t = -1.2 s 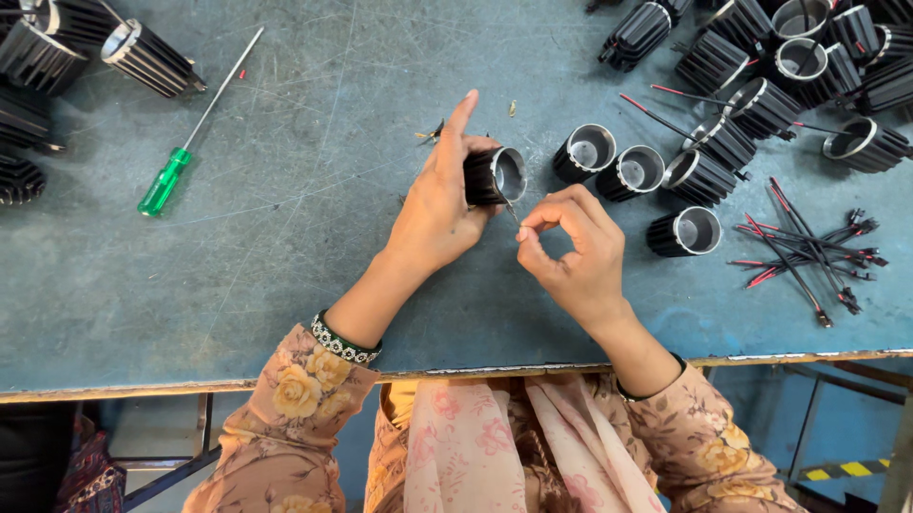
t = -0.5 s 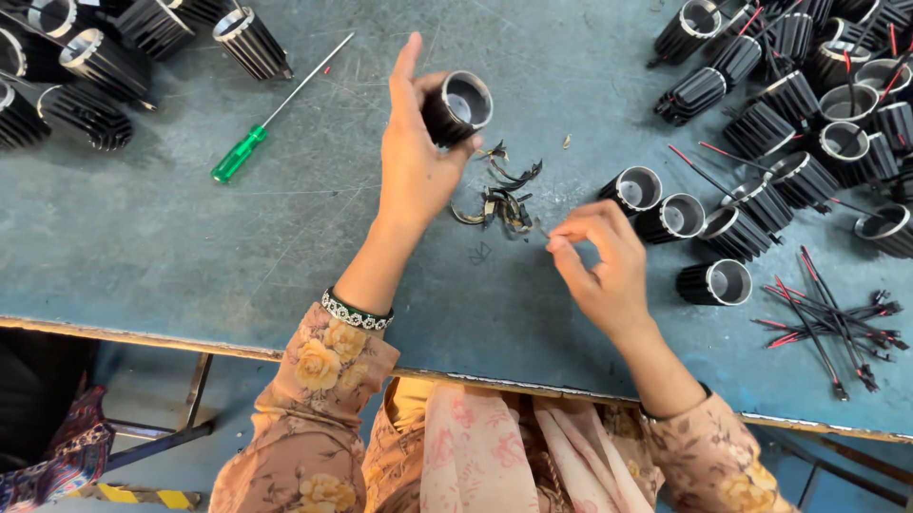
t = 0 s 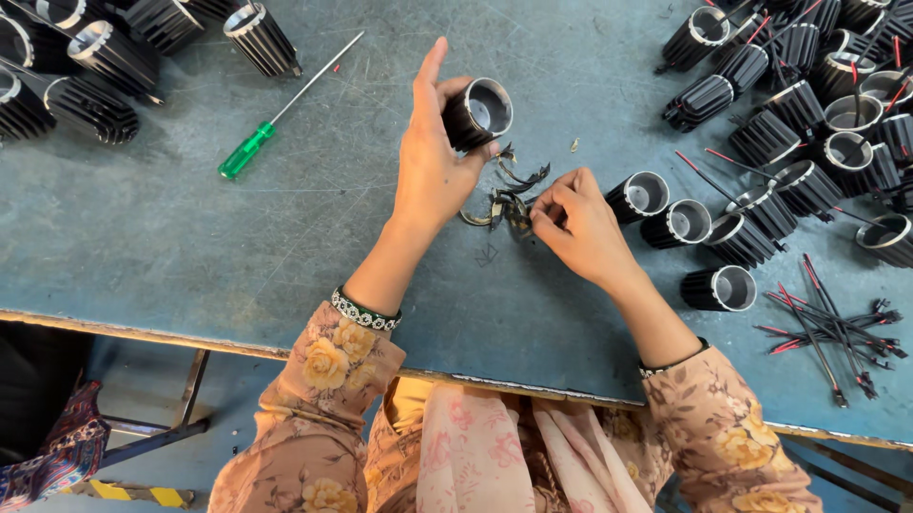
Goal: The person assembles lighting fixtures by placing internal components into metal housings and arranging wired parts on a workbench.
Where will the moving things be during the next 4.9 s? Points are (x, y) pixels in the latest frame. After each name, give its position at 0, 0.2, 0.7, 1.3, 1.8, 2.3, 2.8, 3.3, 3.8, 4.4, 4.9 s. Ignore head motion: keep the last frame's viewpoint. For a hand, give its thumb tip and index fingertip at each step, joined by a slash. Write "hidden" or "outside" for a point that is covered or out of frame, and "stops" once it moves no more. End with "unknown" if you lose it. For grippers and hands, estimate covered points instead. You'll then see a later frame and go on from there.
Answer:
black finned metal housing: (478, 114) (478, 114) (502, 124) (524, 155) (551, 197) (554, 200) (545, 191) (547, 188) (544, 176) (467, 123) (466, 125)
thin dark tape scrap: hidden hidden hidden hidden hidden hidden (553, 215) (555, 215) (564, 227) (541, 214) (526, 206)
left hand: (501, 141)/(439, 34) (504, 139)/(442, 25) (521, 157)/(468, 46) (556, 195)/(549, 121) (548, 218)/(582, 147) (547, 218)/(580, 149) (544, 210)/(560, 138) (546, 211)/(562, 135) (532, 198)/(560, 123) (509, 149)/(465, 71) (508, 151)/(464, 75)
right hand: (534, 216)/(540, 212) (534, 214)/(543, 208) (551, 206)/(571, 195) (570, 179)/(574, 156) (567, 235)/(571, 217) (566, 230)/(582, 225) (564, 216)/(572, 218) (561, 222)/(571, 220) (565, 232)/(580, 233) (545, 220)/(550, 215) (536, 213)/(536, 204)

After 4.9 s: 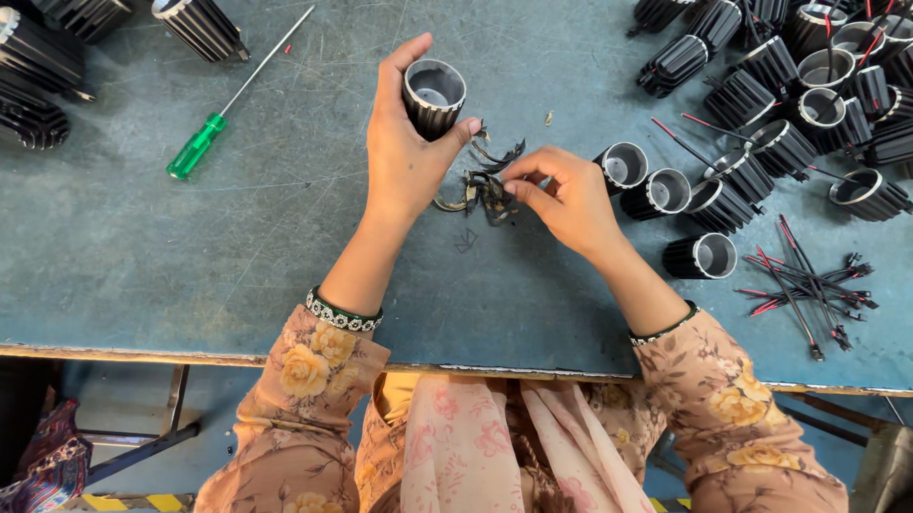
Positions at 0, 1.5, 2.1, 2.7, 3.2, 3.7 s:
black finned metal housing: (432, 98) (553, 179) (556, 196) (561, 215) (624, 271) (634, 272)
black finned metal housing: (619, 168) (619, 168) (619, 168) (619, 168) (619, 168) (631, 210)
black finned metal housing: (658, 195) (658, 195) (658, 195) (658, 195) (658, 195) (680, 223)
black finned metal housing: (700, 256) (700, 256) (700, 256) (700, 256) (700, 256) (674, 265)
left hand: (478, 124)/(426, 42) (562, 220)/(570, 126) (546, 199)/(585, 144) (572, 262)/(586, 162) (631, 304)/(647, 211) (660, 220)/(640, 176)
right hand: (512, 189)/(511, 180) (590, 207)/(602, 187) (584, 223)/(603, 198) (724, 320)/(703, 320) (693, 331)/(761, 314) (686, 278)/(714, 256)

